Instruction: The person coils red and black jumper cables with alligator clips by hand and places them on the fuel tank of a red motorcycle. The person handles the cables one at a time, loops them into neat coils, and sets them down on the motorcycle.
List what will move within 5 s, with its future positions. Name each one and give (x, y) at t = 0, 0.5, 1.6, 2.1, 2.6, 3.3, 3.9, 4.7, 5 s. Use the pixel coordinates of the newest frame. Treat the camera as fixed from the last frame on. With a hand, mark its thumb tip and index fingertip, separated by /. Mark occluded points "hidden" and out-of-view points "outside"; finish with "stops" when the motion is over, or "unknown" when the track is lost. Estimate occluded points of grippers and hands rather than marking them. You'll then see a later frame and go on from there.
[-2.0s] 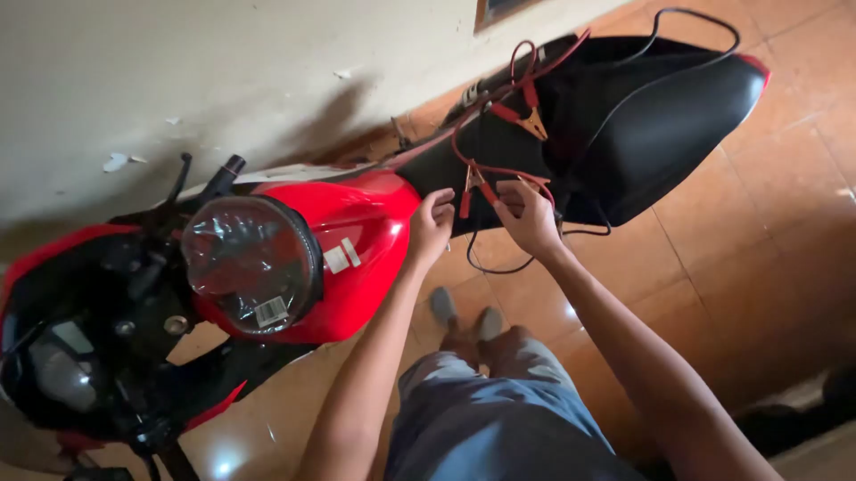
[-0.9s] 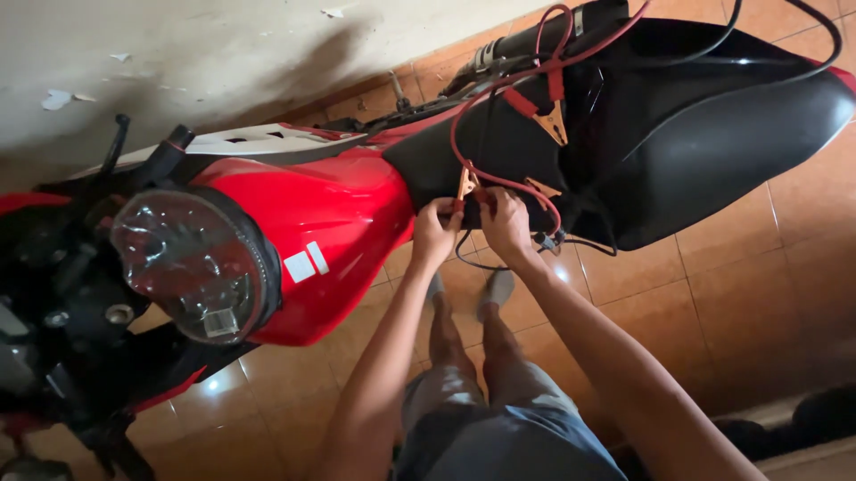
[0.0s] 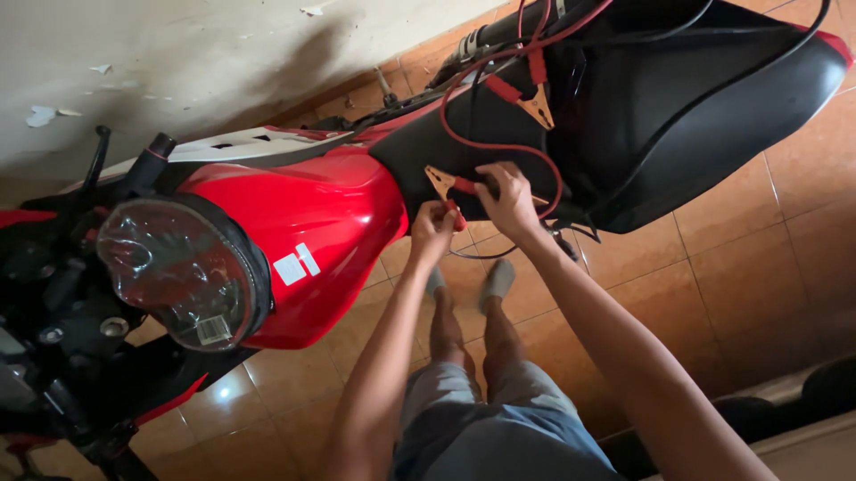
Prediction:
red jumper cable with clamps: (488, 140) (486, 137) (474, 122) (448, 123) (401, 127) (375, 159) (378, 136) (374, 131) (360, 133)
black jumper cable with clamps: (635, 163) (629, 164) (469, 254) stops
left hand: (459, 211)/(451, 206) (451, 211)/(442, 204) (440, 198)/(429, 190) (419, 205)/(404, 195) (388, 206)/(379, 190) (361, 192)/(349, 158) (356, 186)/(333, 163) (387, 157)/(352, 123) (363, 169)/(299, 149)
right hand: (478, 185)/(478, 169) (492, 182)/(493, 164) (474, 169)/(466, 158) (465, 178)/(465, 167) (409, 163)/(404, 154) (367, 180)/(361, 163) (389, 144)/(377, 128) (370, 139)/(357, 129) (367, 130)/(351, 120)

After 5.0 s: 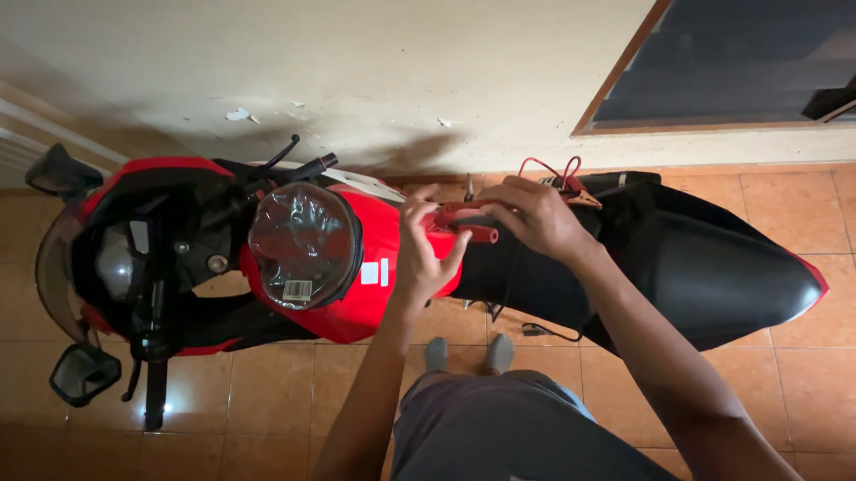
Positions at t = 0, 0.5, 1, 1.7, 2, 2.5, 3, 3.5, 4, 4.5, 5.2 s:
red jumper cable with clamps: (481, 208) (477, 202) (468, 193) (474, 206) (486, 202) (515, 210) (538, 188) (547, 134) (550, 118) (570, 131) (571, 172)
left hand: (469, 230)/(438, 202) (449, 222)/(457, 225) (420, 205)/(436, 228) (467, 214)/(473, 203) (487, 217)/(489, 195) (502, 210)/(506, 204) (532, 183)/(536, 197) (521, 121)/(527, 140) (528, 112)/(529, 132) (563, 115)/(552, 116) (580, 137)/(569, 141)
right hand: (483, 208)/(476, 199) (495, 202)/(494, 195) (481, 190)/(471, 185) (478, 240)/(477, 229) (488, 240)/(492, 223) (527, 218)/(522, 211) (543, 179)/(543, 178) (568, 131)/(567, 129) (571, 116)/(569, 116) (600, 130)/(596, 118) (574, 174)/(566, 165)

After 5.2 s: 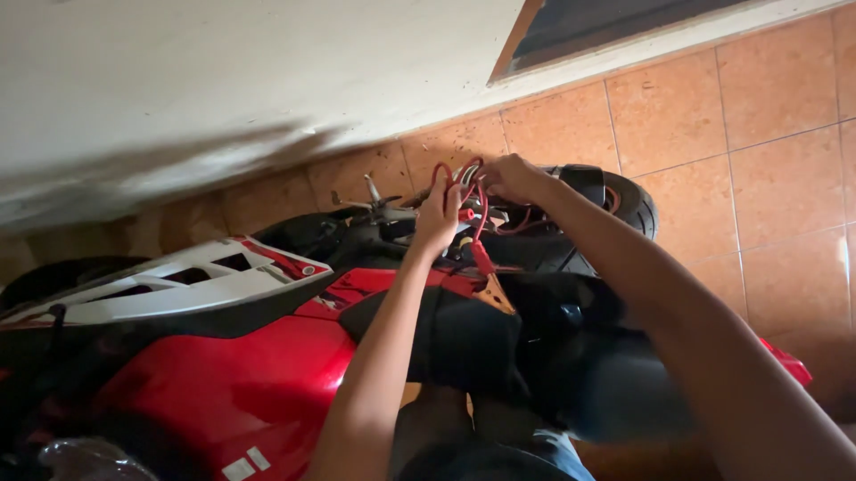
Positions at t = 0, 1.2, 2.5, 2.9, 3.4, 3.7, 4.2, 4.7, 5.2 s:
red jumper cable with clamps: (475, 207) (474, 231) (478, 230) (477, 217) (457, 194) (444, 181) (413, 157) (414, 128) (429, 121)
left hand: (470, 188)/(462, 177) (471, 215)/(479, 224) (471, 220)/(482, 210) (470, 215)/(477, 223) (435, 191)/(445, 202) (423, 183)/(437, 196) (370, 154)/(383, 155) (443, 163)/(403, 137) (452, 134)/(445, 147)
right hand: (484, 191)/(474, 176) (503, 195)/(494, 182) (515, 199)/(497, 186) (512, 197)/(493, 182) (481, 173)/(478, 170) (462, 151)/(453, 148) (436, 148)/(438, 151) (426, 110)/(422, 114) (439, 107)/(432, 102)

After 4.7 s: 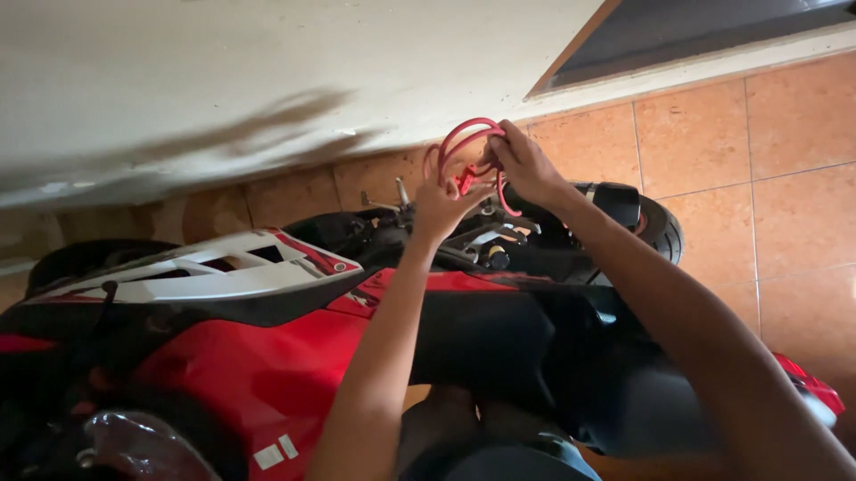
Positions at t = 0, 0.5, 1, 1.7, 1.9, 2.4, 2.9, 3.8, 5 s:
red jumper cable with clamps: (471, 156) (487, 151) (501, 156) (500, 161) (501, 156) (492, 196) (418, 328) (354, 447) (393, 403)
left hand: (498, 192)/(456, 164) (507, 165)/(498, 176) (520, 177)/(520, 170) (546, 174)/(541, 170) (540, 177)/(537, 171) (523, 223)/(520, 210) (445, 373)/(440, 356) (322, 466)/(343, 475) (372, 417)/(366, 381)
right hand: (485, 141)/(481, 144) (499, 140)/(493, 134) (502, 189)/(488, 148) (518, 207)/(523, 199) (531, 210)/(531, 202) (537, 240)/(531, 224) (478, 356)/(469, 327) (412, 475)/(415, 424) (416, 439)/(435, 411)

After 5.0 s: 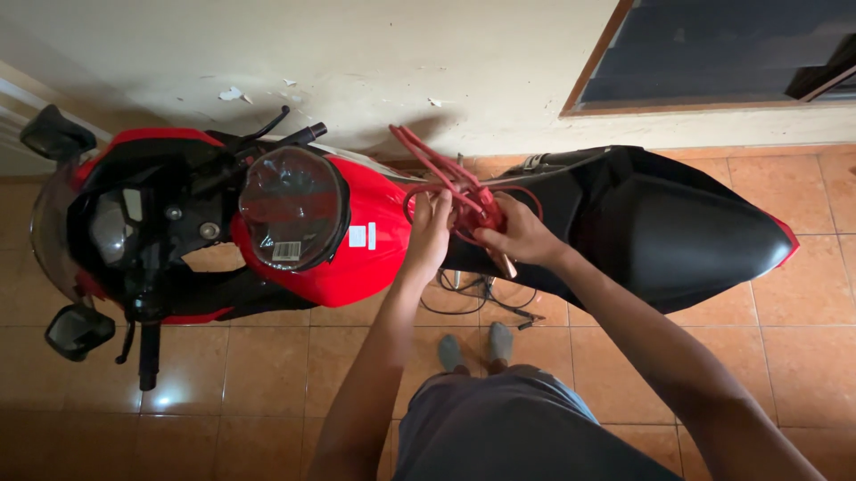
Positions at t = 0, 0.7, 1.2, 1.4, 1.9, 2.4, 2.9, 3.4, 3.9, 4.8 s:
red jumper cable with clamps: (461, 198) (474, 200) (480, 217) (481, 219) (480, 237) (481, 242) (478, 253) (506, 285) (534, 334) (497, 363)
left hand: (449, 189)/(444, 179) (476, 218)/(428, 157) (471, 210)/(458, 196) (468, 217)/(467, 196) (469, 223)/(473, 207) (467, 231)/(458, 229) (451, 237)/(434, 250) (517, 271)/(493, 280) (529, 323)/(517, 327) (505, 343)/(494, 361)
right hand: (472, 239)/(488, 226) (488, 241)/(495, 228) (499, 245)/(500, 227) (497, 244)/(496, 214) (498, 244)/(494, 202) (514, 245)/(508, 208) (531, 258)/(526, 230) (524, 297)/(519, 265) (549, 323)/(530, 309) (505, 343)/(524, 359)

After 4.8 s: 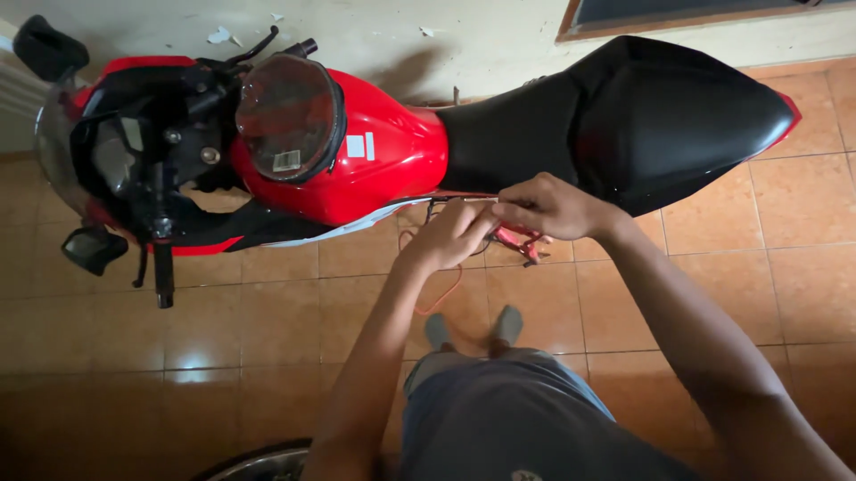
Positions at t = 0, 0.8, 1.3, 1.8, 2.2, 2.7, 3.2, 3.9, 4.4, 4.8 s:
red jumper cable with clamps: (492, 234) (480, 234) (467, 244) (469, 245) (474, 225) (471, 198) (485, 212) (462, 219) (458, 201) (464, 186)
left hand: (499, 212)/(489, 237) (461, 219)/(447, 237) (485, 225)/(475, 240) (478, 227)/(465, 245) (449, 225)/(433, 238) (371, 217)/(363, 237) (466, 214)/(441, 228) (434, 226)/(427, 248) (424, 222)/(427, 241) (426, 179)/(437, 192)
right hand: (499, 210)/(519, 227) (496, 200)/(514, 229) (489, 215)/(509, 240) (476, 216)/(495, 248) (554, 186)/(550, 203) (581, 178)/(579, 205) (502, 227)/(516, 233) (492, 193)/(508, 210) (507, 167)/(501, 178) (506, 169)/(497, 181)

